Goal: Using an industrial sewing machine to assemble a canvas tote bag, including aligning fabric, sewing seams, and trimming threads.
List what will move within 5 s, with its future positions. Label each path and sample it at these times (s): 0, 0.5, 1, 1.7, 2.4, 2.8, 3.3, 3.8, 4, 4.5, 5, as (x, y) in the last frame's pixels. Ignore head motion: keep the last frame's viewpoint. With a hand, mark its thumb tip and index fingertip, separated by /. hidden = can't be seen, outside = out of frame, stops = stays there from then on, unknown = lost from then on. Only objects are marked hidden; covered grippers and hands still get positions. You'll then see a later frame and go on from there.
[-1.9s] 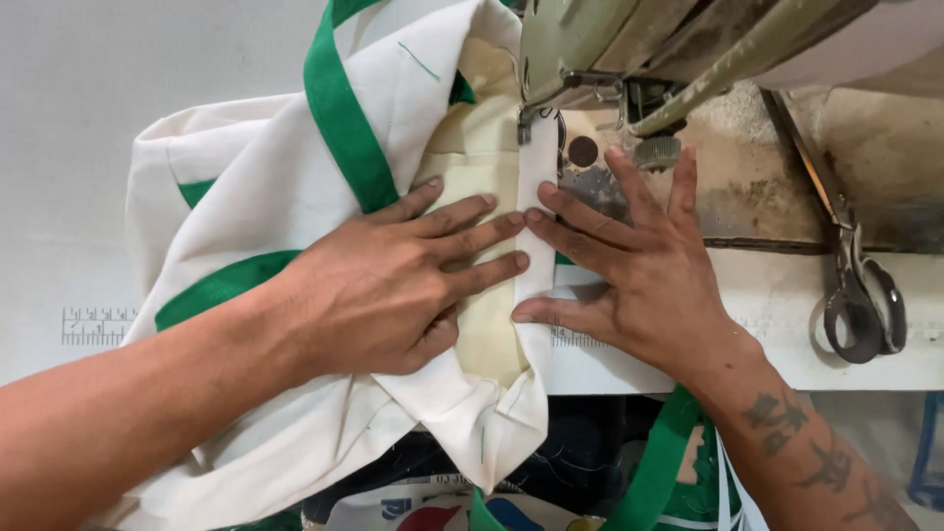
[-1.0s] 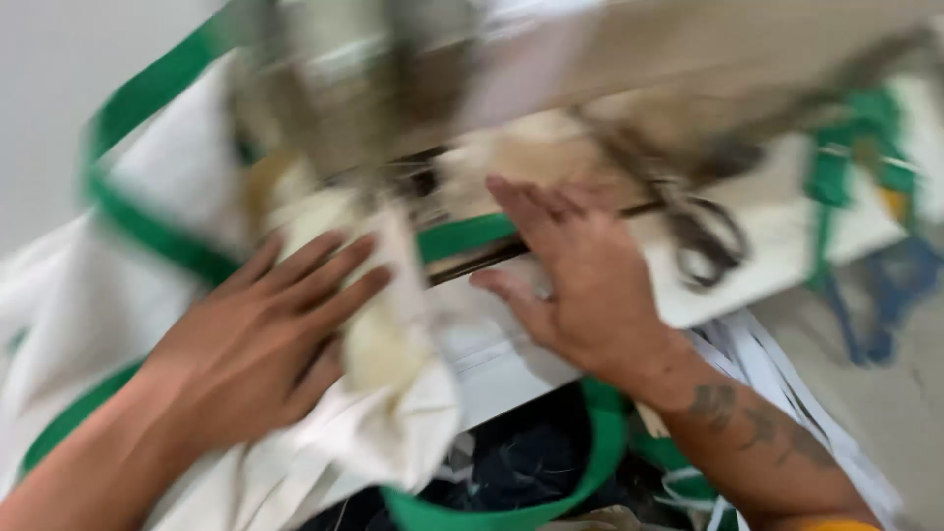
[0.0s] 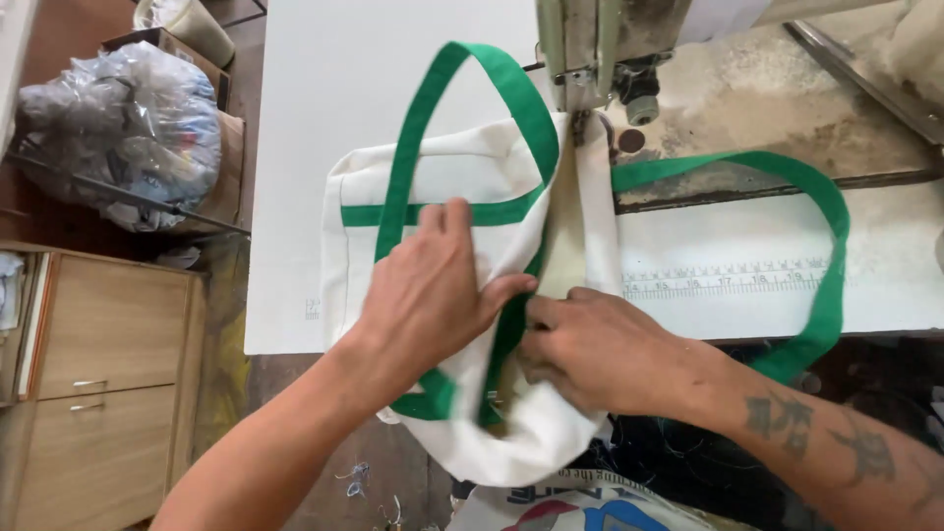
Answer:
white canvas tote bag with green handles: (469, 280) (473, 278) (467, 288) (466, 288) (454, 288) (449, 296) (463, 271) (474, 272) (473, 269) (481, 275) (474, 283)
left hand: (534, 278)/(466, 235) (481, 239)/(452, 270) (502, 339)/(555, 322) (532, 324)/(501, 358) (520, 313)/(498, 347) (523, 334)/(500, 343) (500, 337)/(512, 320) (586, 316)/(590, 244) (599, 282)/(575, 212) (575, 364)/(585, 328) (579, 415)/(599, 384)
right hand: (528, 369)/(528, 371) (529, 248)/(565, 267) (639, 301)/(677, 286) (535, 407)/(525, 377) (520, 378)/(520, 362) (585, 459)/(580, 452) (625, 373)/(621, 370) (557, 448)/(571, 378) (641, 482)/(642, 462) (624, 407)/(621, 444) (630, 415)/(615, 409)

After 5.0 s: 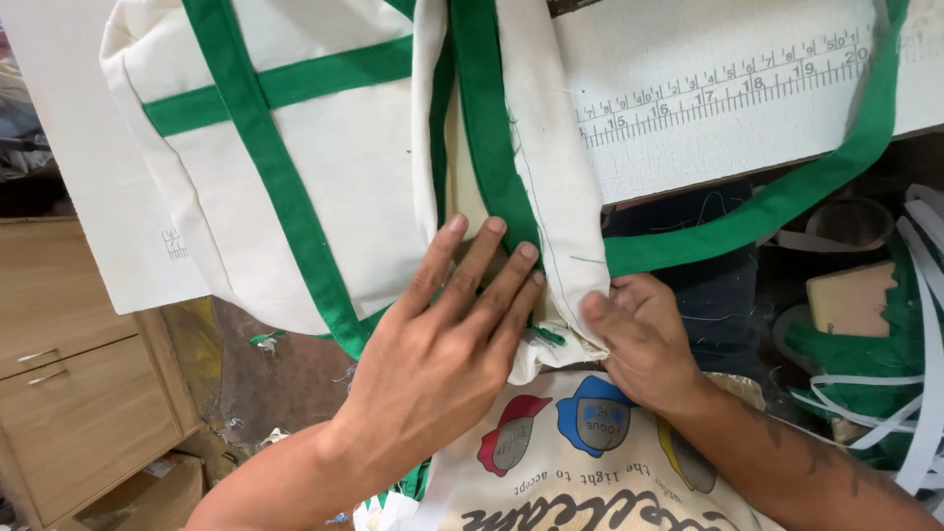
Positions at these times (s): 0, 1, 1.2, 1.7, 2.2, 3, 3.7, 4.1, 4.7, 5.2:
white canvas tote bag with green handles: (361, 170) (365, 166) (355, 158) (343, 138) (350, 142) (337, 133) (315, 121) (322, 137) (331, 134) (341, 149)
left hand: (518, 323)/(542, 276) (509, 111)/outside (533, 118)/outside (513, 110)/(451, 21) (510, 89)/outside (505, 95)/outside (496, 95)/outside (475, 68)/outside (479, 62)/outside outside
right hand: (588, 298)/(573, 291) (558, 298)/(588, 346) (616, 263)/(629, 287) (571, 79)/(615, 108) (554, 149)/(559, 136) (523, 192)/(577, 177) (490, 108)/outside (535, 155)/(566, 156) (579, 144)/(628, 138) (538, 168)/(605, 133)

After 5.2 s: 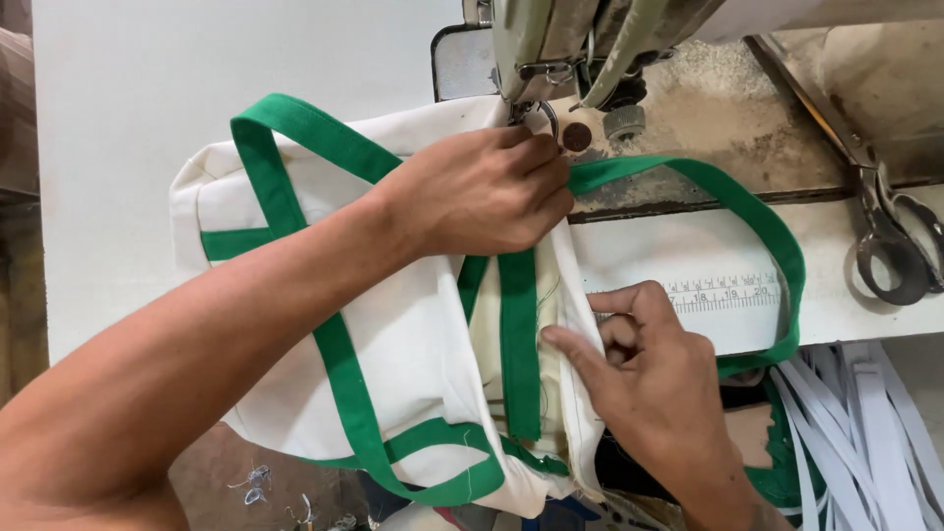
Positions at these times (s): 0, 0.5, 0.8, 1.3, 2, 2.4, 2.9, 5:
white canvas tote bag with green handles: (386, 298) (387, 289) (389, 293) (387, 292) (378, 282) (377, 285) (376, 286) (389, 271)
left hand: (569, 188)/(543, 192) (532, 275)/(518, 194) (543, 305)/(515, 206) (521, 274)/(506, 219) (525, 276)/(531, 197) (520, 277)/(534, 199) (527, 284)/(508, 202) (526, 291)/(511, 214)
right hand: (553, 338)/(602, 316) (569, 332)/(594, 327) (573, 319)/(599, 333) (540, 344)/(554, 355) (573, 285)/(585, 266) (554, 248)/(555, 143) (540, 268)/(528, 180) (624, 383)/(668, 378)

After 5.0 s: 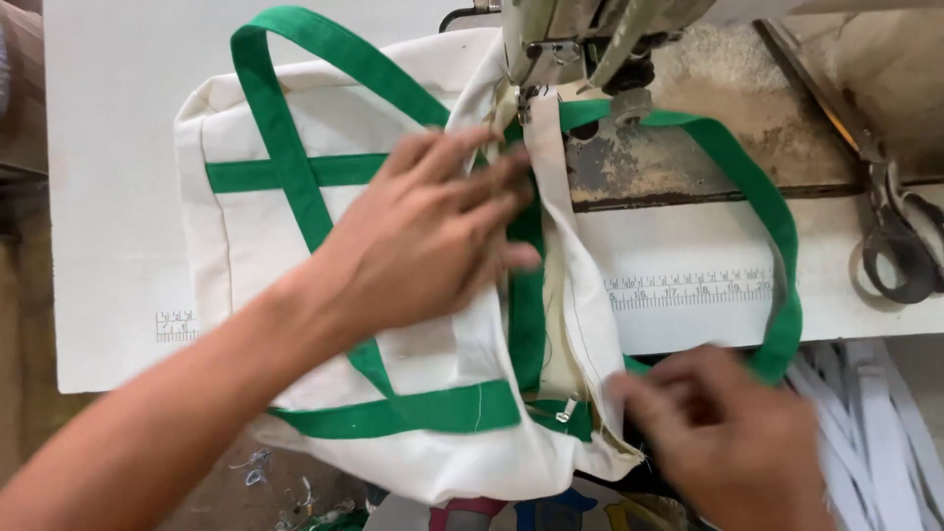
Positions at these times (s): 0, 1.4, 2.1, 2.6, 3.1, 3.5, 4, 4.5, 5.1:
white canvas tote bag with green handles: (398, 258) (393, 287) (386, 275) (389, 276) (378, 274) (378, 248) (387, 204) (390, 247) (409, 243)
left hand: (537, 282)/(523, 204) (569, 311)/(542, 283) (564, 309)/(530, 249) (562, 306)/(548, 239) (546, 297)/(544, 215) (530, 264)/(534, 184) (525, 222)/(535, 135) (571, 451)/(560, 444) (545, 331)/(523, 306)
right hand: (630, 378)/(675, 374) (557, 415)/(566, 425) (579, 424)/(597, 421) (570, 273)/(575, 206) (545, 292)/(540, 204) (543, 263)/(535, 177) (546, 208)/(540, 129) (593, 229)/(624, 161) (597, 350)/(607, 375)

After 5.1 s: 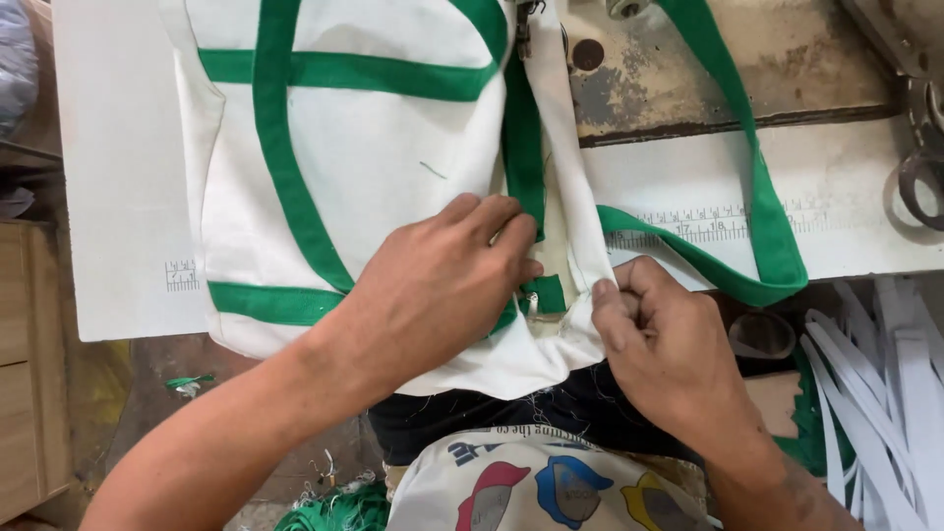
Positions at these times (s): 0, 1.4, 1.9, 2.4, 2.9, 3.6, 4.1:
white canvas tote bag with green handles: (398, 184) (381, 186) (374, 188) (368, 188) (374, 180) (356, 136) (340, 74)
left hand: (539, 269)/(517, 246) (549, 361)/(543, 241) (527, 346)/(543, 242) (534, 348)/(537, 239) (531, 332)/(517, 246) (489, 252)/(525, 174) (470, 197)/(495, 138)
right hand: (596, 293)/(608, 320) (768, 224)/(723, 201) (554, 279)/(538, 189) (550, 252)/(525, 198) (558, 261)/(532, 200) (553, 225)/(524, 155) (554, 178)/(521, 109)

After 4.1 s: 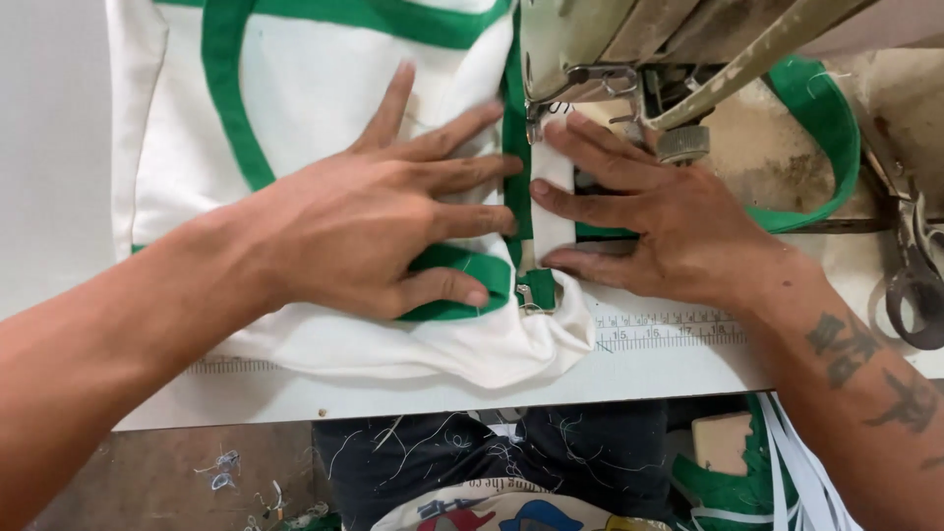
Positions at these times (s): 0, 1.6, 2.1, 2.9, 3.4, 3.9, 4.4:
white canvas tote bag with green handles: (336, 148) (339, 103) (336, 74) (294, 97) (334, 119) (342, 120) (340, 115)
left hand: (483, 303)/(508, 229) (525, 270)/(538, 160) (521, 236)/(540, 142) (461, 371)/(448, 321) (536, 360)/(512, 230) (546, 352)/(522, 213) (540, 352)/(536, 192)
right hand: (562, 265)/(535, 196) (621, 177)/(559, 141) (685, 201)/(672, 147) (550, 304)/(514, 225) (566, 306)/(598, 242) (552, 263)/(567, 220) (563, 261)/(554, 209)

